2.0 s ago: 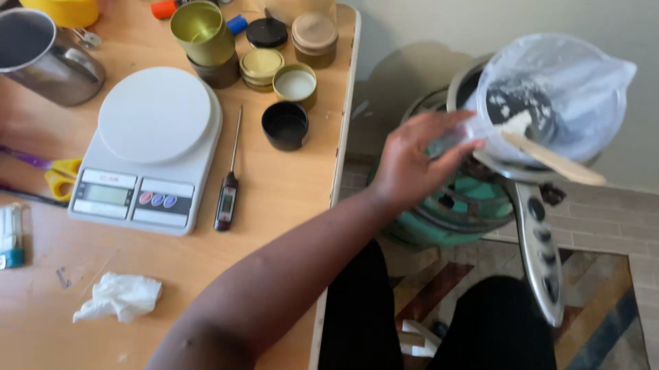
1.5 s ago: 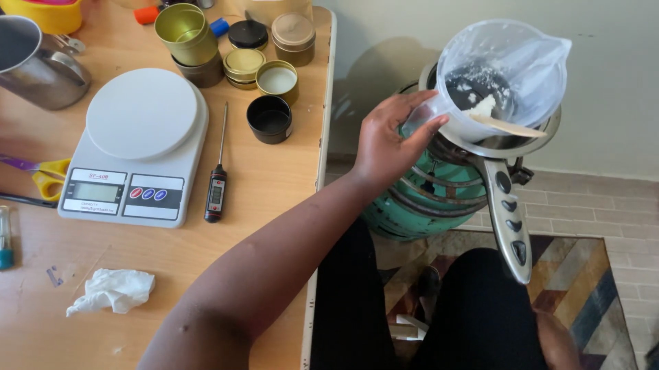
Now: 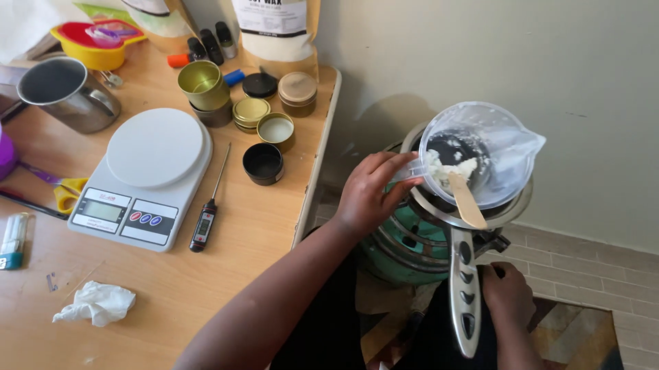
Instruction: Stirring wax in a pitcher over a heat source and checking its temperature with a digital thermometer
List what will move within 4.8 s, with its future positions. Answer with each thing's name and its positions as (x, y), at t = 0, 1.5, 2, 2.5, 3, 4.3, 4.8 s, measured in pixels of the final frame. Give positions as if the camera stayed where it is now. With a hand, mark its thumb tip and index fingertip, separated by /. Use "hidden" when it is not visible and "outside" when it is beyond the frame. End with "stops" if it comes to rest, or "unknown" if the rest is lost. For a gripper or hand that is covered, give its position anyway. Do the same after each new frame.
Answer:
clear plastic pitcher: (478, 156) (466, 153) (457, 146) (463, 153) (463, 158) stops
wooden stirring stick: (465, 200) (476, 195) (473, 176) (479, 173) (469, 183) (479, 170) (521, 181)
left hand: (419, 182)/(415, 155) (404, 142)/(401, 162) (401, 131)/(387, 156) (406, 134)/(390, 160) stops
right hand: (487, 264)/(488, 267) (478, 208)/(469, 187) (499, 169)/(482, 165) (497, 175)/(484, 166) (491, 175)/(471, 177) (492, 175)/(487, 179) (543, 177)/(535, 182)

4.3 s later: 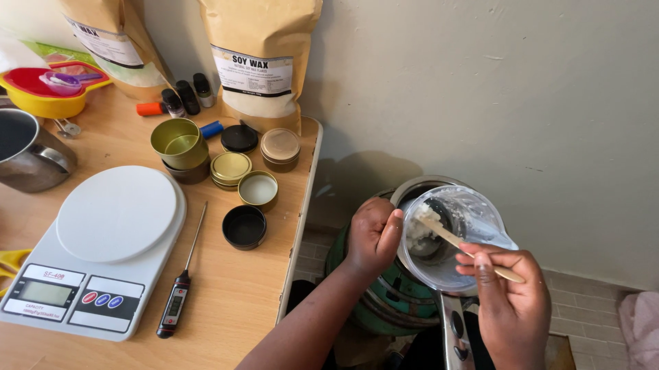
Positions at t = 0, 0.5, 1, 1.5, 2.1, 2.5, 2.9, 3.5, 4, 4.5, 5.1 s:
wooden stirring stick: (471, 250) (512, 265) (460, 267) (483, 260) (488, 252) (472, 260) (498, 264) (473, 264) (479, 253) (501, 254) (467, 248)
right hand: (484, 257)/(478, 259) (533, 264)/(524, 265) (483, 267)/(464, 262) (482, 268)/(478, 269) (502, 261)/(492, 262) (488, 267)/(478, 271) (535, 267)/(515, 261) (498, 268)/(481, 264) (485, 264)/(482, 261) (527, 265)/(520, 259) (490, 256)/(474, 247)

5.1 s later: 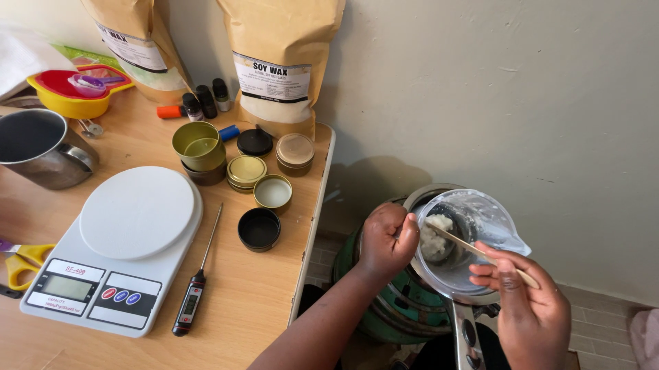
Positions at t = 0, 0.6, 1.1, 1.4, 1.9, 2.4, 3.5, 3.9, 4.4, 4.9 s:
clear plastic pitcher: (466, 242) (469, 244) (470, 242) (469, 237) (465, 234) (462, 228) (469, 242) (471, 244) (467, 238) (466, 221)
wooden stirring stick: (482, 255) (482, 261) (482, 273) (490, 272) (504, 260) (481, 250) (484, 268) (484, 274) (485, 257) (501, 268)
left hand: (411, 214)/(395, 238) (414, 215)/(396, 239) (412, 215)/(395, 238) (409, 211)/(393, 236) (405, 207)/(390, 232) (405, 204)/(392, 230) (412, 210)/(398, 235) (414, 212)/(397, 236) (408, 210)/(391, 234) (406, 209)/(403, 219)
right hand: (505, 263)/(489, 254) (513, 265)/(497, 258) (509, 291)/(484, 277) (522, 300)/(492, 281) (514, 271)/(512, 273) (498, 264)/(485, 250) (516, 270)/(499, 260) (506, 272)/(487, 264) (524, 292)/(490, 266) (529, 282)/(501, 275)

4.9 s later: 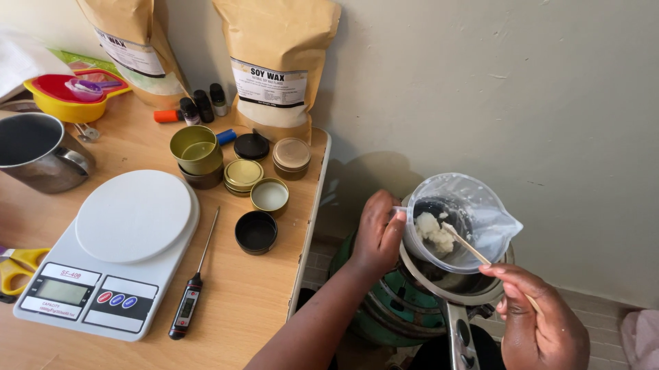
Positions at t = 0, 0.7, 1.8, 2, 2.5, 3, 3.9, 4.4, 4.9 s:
clear plastic pitcher: (458, 223) (465, 227) (466, 239) (467, 242) (467, 243) stops
wooden stirring stick: (492, 268) (494, 271) (472, 275) (472, 277) (507, 262) (482, 264) (496, 278) (498, 268) (513, 269)
left hand: (400, 212)/(397, 221) (407, 212)/(417, 199) (414, 213)/(418, 217) (421, 213)/(418, 221) (425, 214)/(420, 224) (421, 210)/(415, 226) stops
right hand: (518, 281)/(492, 274) (522, 284)/(505, 274) (490, 278)/(464, 269) (489, 279)/(469, 270) (537, 273)/(513, 263) (509, 271)/(487, 265) (536, 274)/(527, 265) (534, 279)/(525, 275) (536, 290)/(541, 272)

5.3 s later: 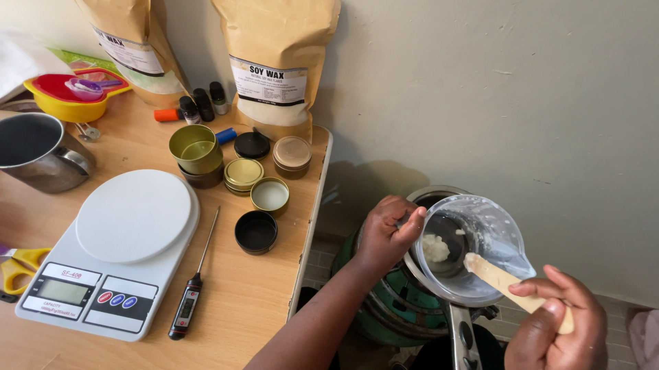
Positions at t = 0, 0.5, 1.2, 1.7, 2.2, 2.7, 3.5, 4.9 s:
wooden stirring stick: (519, 293) (535, 280) (494, 266) (527, 271) (490, 256) (486, 272) (482, 270) (498, 265)
right hand: (557, 298)/(557, 268) (579, 300)/(588, 276) (538, 288)/(523, 284) (576, 296)/(568, 285) (511, 270)/(491, 255) (523, 270)/(502, 267) (502, 286)/(498, 281) (510, 275)/(500, 273)

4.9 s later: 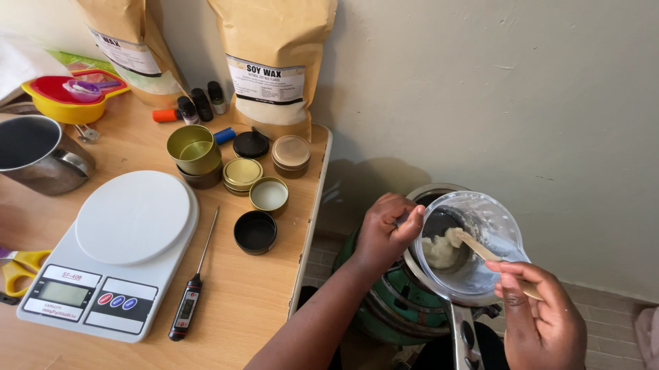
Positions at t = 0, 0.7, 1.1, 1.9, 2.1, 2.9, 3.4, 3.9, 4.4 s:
wooden stirring stick: (498, 264) (491, 284) (490, 258) (505, 283) (511, 287) (499, 280) (495, 274) (497, 276) (506, 261)
right hand: (510, 274)/(501, 272) (534, 277)/(503, 275) (510, 272)/(508, 267) (524, 286)/(510, 287) (557, 285)/(542, 291) (540, 281)/(523, 281) (516, 276)/(502, 276) (532, 276)/(513, 279) (559, 264)/(538, 248)

